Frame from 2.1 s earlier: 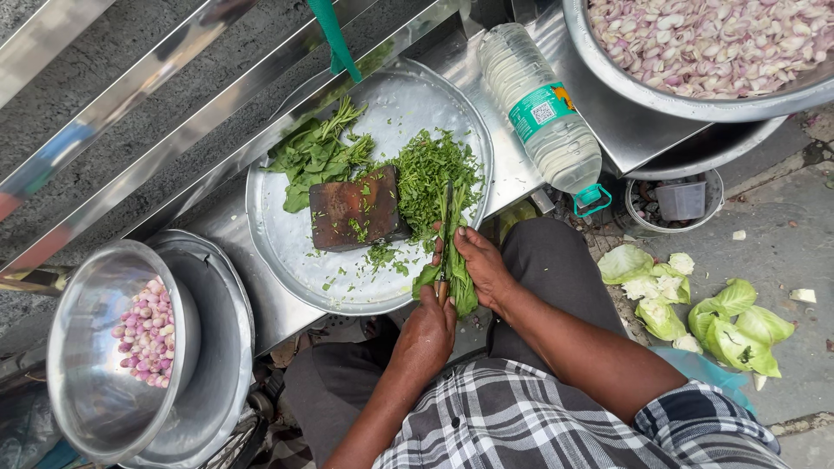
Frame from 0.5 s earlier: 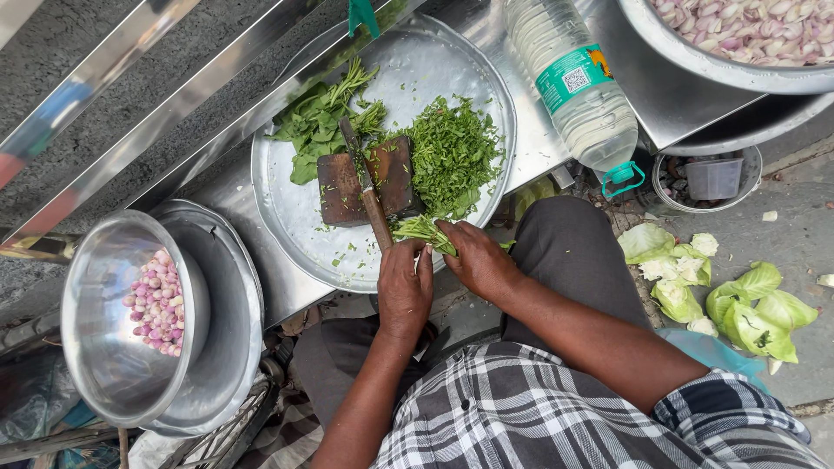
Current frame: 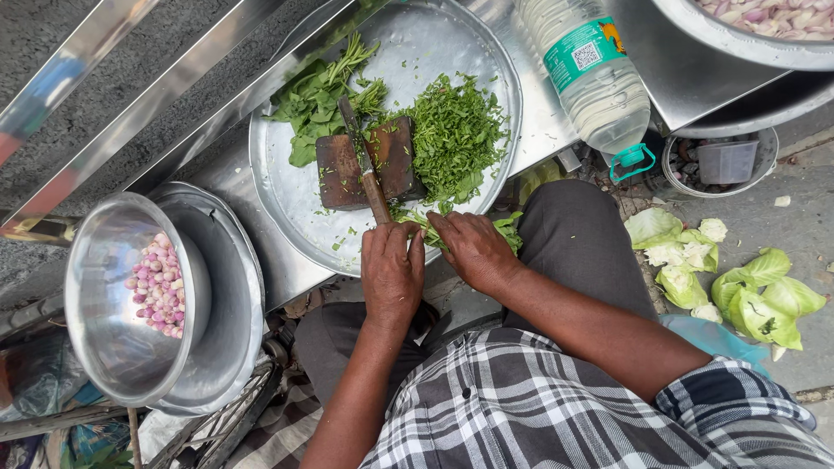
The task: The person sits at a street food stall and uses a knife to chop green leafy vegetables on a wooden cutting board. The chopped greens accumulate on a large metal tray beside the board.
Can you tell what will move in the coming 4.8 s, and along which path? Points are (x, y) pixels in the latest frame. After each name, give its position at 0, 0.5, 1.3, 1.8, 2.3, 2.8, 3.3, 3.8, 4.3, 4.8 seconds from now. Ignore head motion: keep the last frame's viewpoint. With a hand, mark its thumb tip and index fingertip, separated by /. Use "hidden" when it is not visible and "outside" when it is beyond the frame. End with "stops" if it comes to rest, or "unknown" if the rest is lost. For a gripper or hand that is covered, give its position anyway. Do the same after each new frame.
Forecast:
knife with wooden handle: (365, 167) (365, 167) (365, 167) (365, 167) (379, 161) (336, 229) (390, 188) (408, 149) stops
bunch of leafy greens: (450, 227) (451, 231) (421, 237) (467, 225) (482, 222) (419, 194) (411, 192) (413, 213) (395, 233) (413, 222)
left hand: (420, 235)/(414, 227) (421, 243)/(413, 243) (505, 230)/(503, 207) (385, 224)/(369, 220) (396, 213)/(382, 207) (362, 277)/(357, 267) (389, 251)/(368, 241) (450, 268)/(409, 224) (417, 256)/(396, 221) (416, 248)/(396, 222)
right hand: (447, 253)/(431, 212) (441, 248)/(425, 220) (437, 252)/(428, 220) (453, 220)/(454, 198) (470, 208)/(468, 204) (398, 185)/(395, 179) (393, 156)/(381, 147) (396, 165)/(382, 158) (401, 207)/(396, 193) (426, 227)/(402, 208)

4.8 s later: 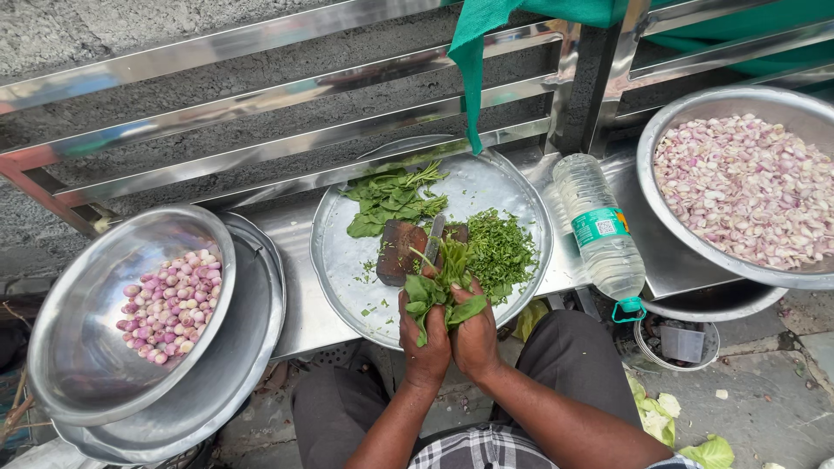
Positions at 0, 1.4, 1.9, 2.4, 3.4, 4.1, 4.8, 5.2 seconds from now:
knife with wooden handle: (431, 250) (431, 250) (431, 250) (411, 261) (393, 285) (400, 270) (417, 286) (415, 287)
bunch of leafy greens: (443, 284) (428, 289) (422, 280) (432, 269) (419, 254) (419, 263) stops
left hand: (436, 308)/(425, 284) (422, 305)/(417, 280) (400, 290)/(412, 286) (412, 289)/(393, 275) (398, 314)/(387, 312) (408, 296)/(398, 304) (415, 312)/(401, 307) (418, 311)/(409, 309)
right hand: (457, 285)/(440, 270) (442, 291)/(432, 274) (429, 297)/(421, 271) (427, 276)/(429, 260) (426, 256)/(422, 242) (427, 265)/(425, 256) stops

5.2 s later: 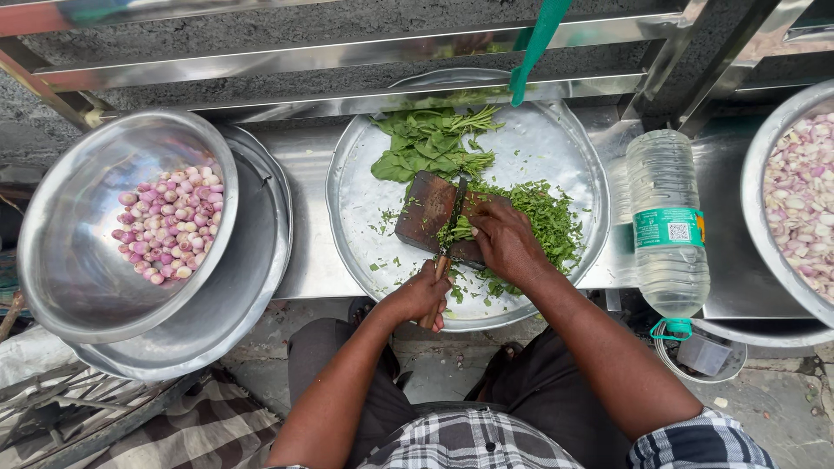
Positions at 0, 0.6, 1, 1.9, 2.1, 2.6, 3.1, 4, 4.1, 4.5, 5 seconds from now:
bunch of leafy greens: (463, 229) (462, 229) (460, 228) (455, 227) (453, 220) (452, 228) (451, 226) (441, 225) (441, 228) (461, 215) (443, 232)
left hand: (449, 279)/(438, 273) (451, 275)/(435, 262) (445, 285)/(429, 272) (452, 288)/(434, 270) (453, 289)/(437, 274) (459, 289)/(445, 280) (461, 290)/(448, 282) (440, 289)/(426, 275) stops
right hand: (474, 232)/(471, 222) (472, 230)/(471, 223) (472, 232)/(468, 224) (471, 233)/(465, 226) (470, 232)/(466, 225) (468, 231)/(466, 224) (467, 232)/(465, 225) (487, 265)/(462, 223) (488, 256)/(461, 224) (473, 225)/(464, 196) (456, 234)/(451, 209)

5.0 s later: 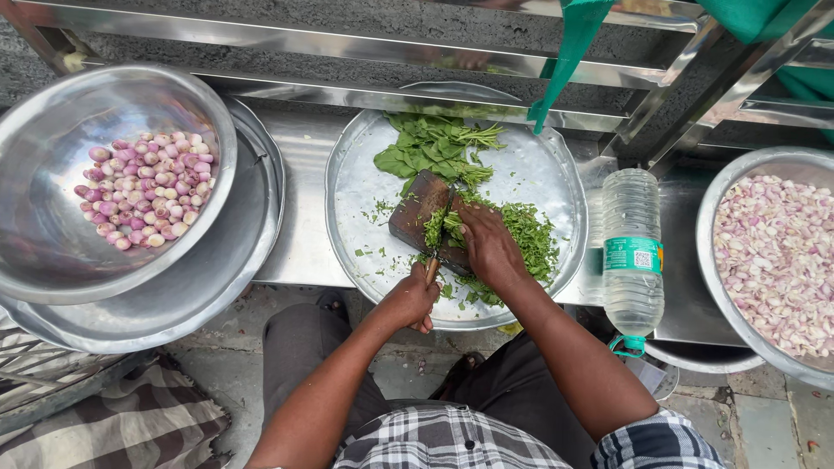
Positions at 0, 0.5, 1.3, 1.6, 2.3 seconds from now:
knife with wooden handle: (437, 251) (441, 235) (444, 246) (445, 245) (453, 250)
left hand: (439, 285)/(426, 277) (442, 265)/(428, 253) (441, 275)/(427, 265) (444, 275)/(431, 267) (451, 282)/(438, 275)

